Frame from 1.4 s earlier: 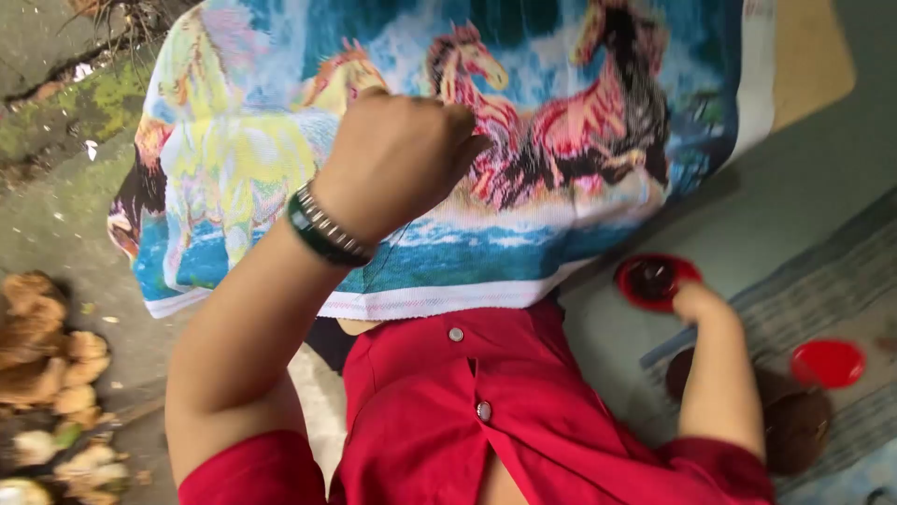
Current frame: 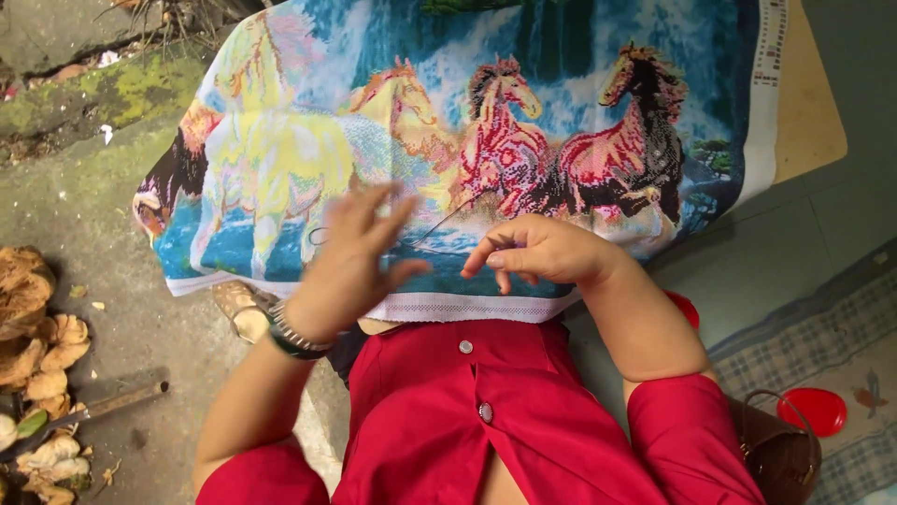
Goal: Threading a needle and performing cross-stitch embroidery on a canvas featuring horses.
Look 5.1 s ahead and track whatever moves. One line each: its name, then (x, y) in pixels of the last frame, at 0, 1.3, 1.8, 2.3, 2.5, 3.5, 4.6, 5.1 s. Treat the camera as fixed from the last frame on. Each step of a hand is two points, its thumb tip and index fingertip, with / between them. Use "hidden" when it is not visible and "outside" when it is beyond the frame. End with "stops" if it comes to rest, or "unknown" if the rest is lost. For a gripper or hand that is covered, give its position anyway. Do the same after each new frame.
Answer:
purple thread snips: hidden (467, 279) (492, 265) (436, 244) (479, 257) (656, 313) hidden hidden
dark embroidery thread: (428, 233) (382, 220) (377, 220) (373, 197) (364, 205) hidden hidden hidden
left hand: (425, 264)/(417, 198) (437, 268)/(446, 268) (401, 259)/(412, 257) (348, 246)/(359, 242) (282, 212)/(297, 208) unknown
right hand: (485, 263)/(463, 272) (460, 248)/(447, 277) (466, 269)/(471, 250) (437, 253)/(442, 247) (380, 339)/(366, 320) (661, 325)/(667, 313) (527, 148)/(541, 99) (520, 173)/(532, 112)

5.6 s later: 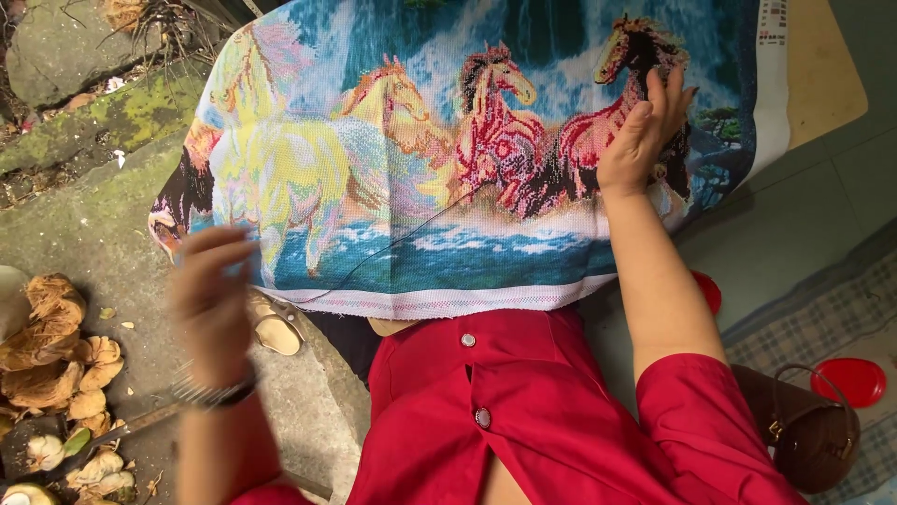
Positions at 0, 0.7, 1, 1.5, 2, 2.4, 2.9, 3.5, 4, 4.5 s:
dark embroidery thread: (362, 264) (358, 225) (332, 210) (332, 212) (355, 280) (322, 303) (427, 233) (374, 216) (343, 228) (521, 240)
left hand: (237, 262)/(244, 253) (375, 247)/(379, 246) (380, 244)/(379, 243) (373, 248)/(378, 247) (184, 306)/(184, 316) (42, 475)/(74, 479) (429, 263)/(440, 261) (420, 246)/(424, 253) (422, 264)/(422, 264) (223, 357)/(233, 359)
right hand: (651, 108)/(654, 70) (403, 150)/(427, 96) (394, 215)/(393, 163) (633, 114)/(637, 115) (647, 121)/(656, 114) (666, 123)/(667, 121) (513, 210)/(511, 208) (489, 201)/(477, 198) (494, 207)/(489, 200) (596, 222)/(587, 214)

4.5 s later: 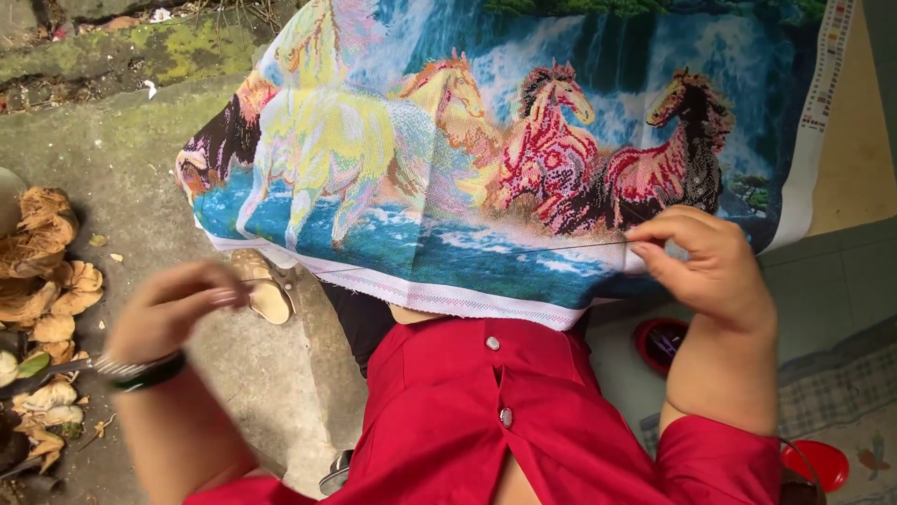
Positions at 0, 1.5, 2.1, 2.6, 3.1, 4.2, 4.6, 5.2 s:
dark embroidery thread: (561, 247) (472, 209) (467, 194) (477, 194) (469, 190) (472, 195) stops
small sewing needle: hidden hidden hidden (511, 200) (485, 221) (478, 222) (486, 228) (499, 237)
left hand: (237, 298)/(246, 302) (444, 241)/(445, 234) (431, 179)/(434, 175) (445, 202)/(452, 195) (475, 221)/(484, 212) (476, 224)/(482, 224) (483, 231)/(485, 227) (494, 245)/(491, 236)
right hand: (636, 245)/(629, 236) (599, 158)/(601, 130) (473, 236)/(463, 238) (523, 200)/(517, 193) (494, 222)/(486, 215) (485, 225)/(486, 219) (488, 225)/(491, 219) (490, 237)/(493, 231)

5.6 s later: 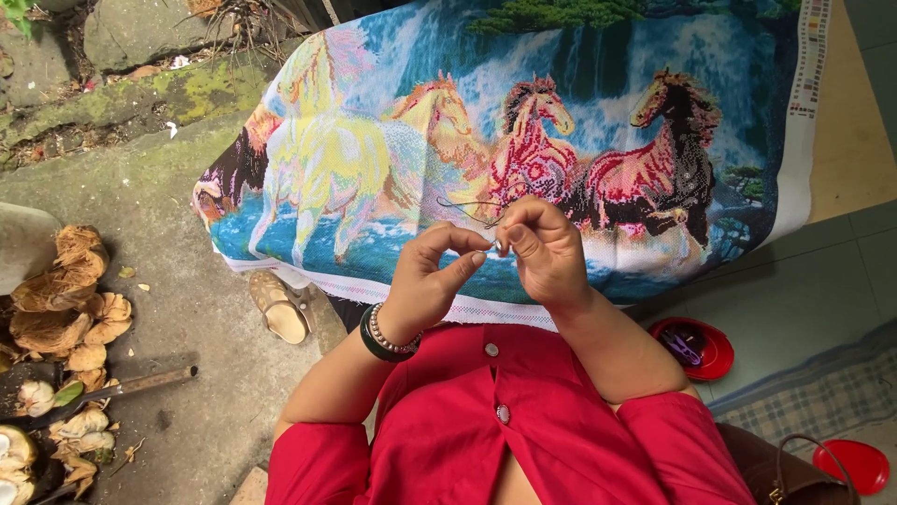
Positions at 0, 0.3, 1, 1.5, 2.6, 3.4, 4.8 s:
left hand: (485, 254)/(485, 245) (494, 259)/(496, 251) (498, 262)/(498, 256) (499, 265)/(499, 259) (497, 267)/(500, 260) (497, 266)/(498, 260) (488, 253)/(491, 250)
right hand: (505, 229)/(504, 231) (514, 235)/(513, 239) (515, 246)/(516, 250) (516, 252)/(516, 254) (516, 258)/(516, 259) (516, 261)/(511, 257) (502, 250)/(509, 232)

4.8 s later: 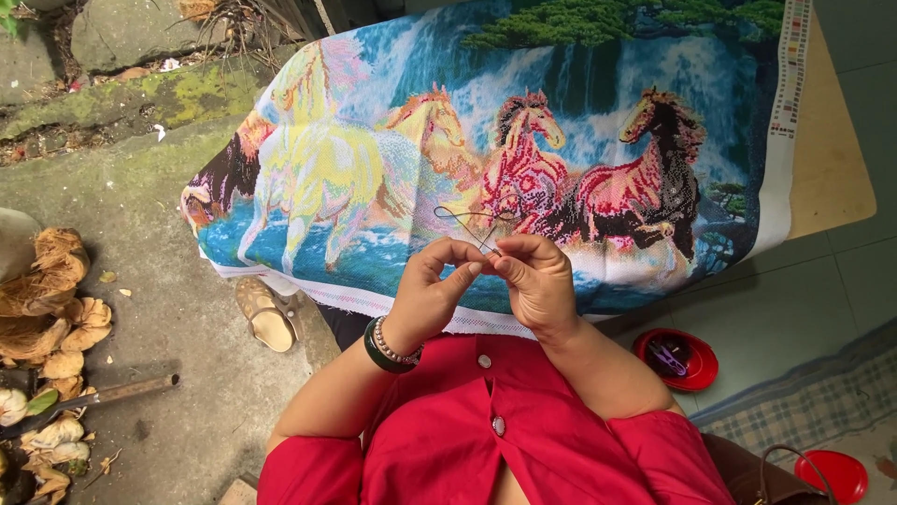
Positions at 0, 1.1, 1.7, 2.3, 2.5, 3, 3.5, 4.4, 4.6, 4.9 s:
left hand: (482, 263)/(485, 260) (471, 258)/(477, 248) (470, 256)/(478, 248) (478, 263)/(482, 260) (480, 265)/(484, 263) (480, 270)/(492, 267) (483, 275)/(500, 278) (485, 289)/(501, 283) stops
right hand: (496, 260)/(502, 242) (489, 264)/(493, 243) (480, 253)/(485, 244) (482, 263)/(486, 255) (484, 264)/(487, 259) (515, 254)/(514, 255) (516, 269)/(515, 271) (517, 281)/(515, 283) stops

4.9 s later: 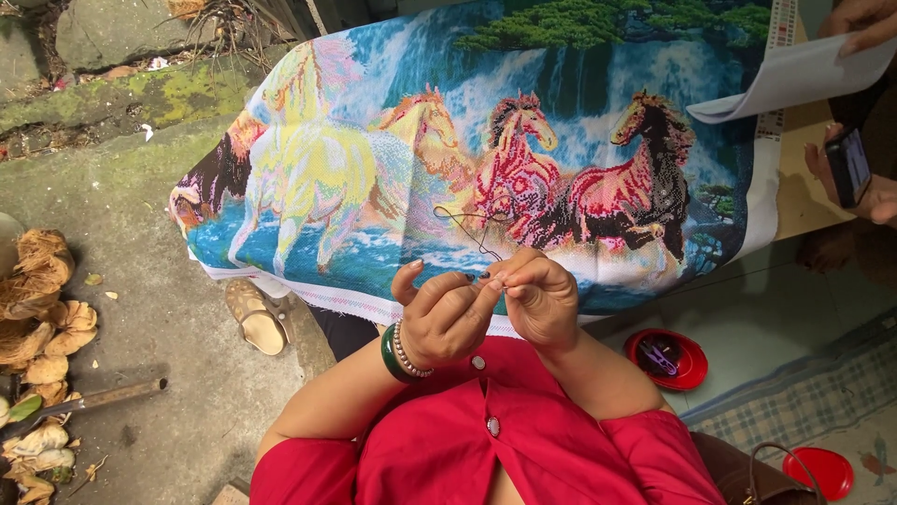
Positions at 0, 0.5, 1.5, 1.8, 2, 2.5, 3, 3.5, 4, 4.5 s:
left hand: (483, 291)/(500, 287) (474, 273)/(490, 271) (472, 259)/(484, 265) (467, 263)/(479, 258) (471, 266)/(487, 260) (470, 266)/(487, 258) (457, 265)/(489, 246) (470, 265)/(482, 261) (468, 266)/(490, 246) (474, 261)/(478, 260)
right hand: (514, 288)/(510, 287) (505, 274)/(501, 269) (501, 267)/(497, 258) (493, 263)/(498, 242) (497, 259)/(506, 240) (493, 264)/(500, 249) (489, 275)/(499, 250) (491, 258)/(484, 236) (483, 259)/(482, 250) (491, 259)/(491, 257)

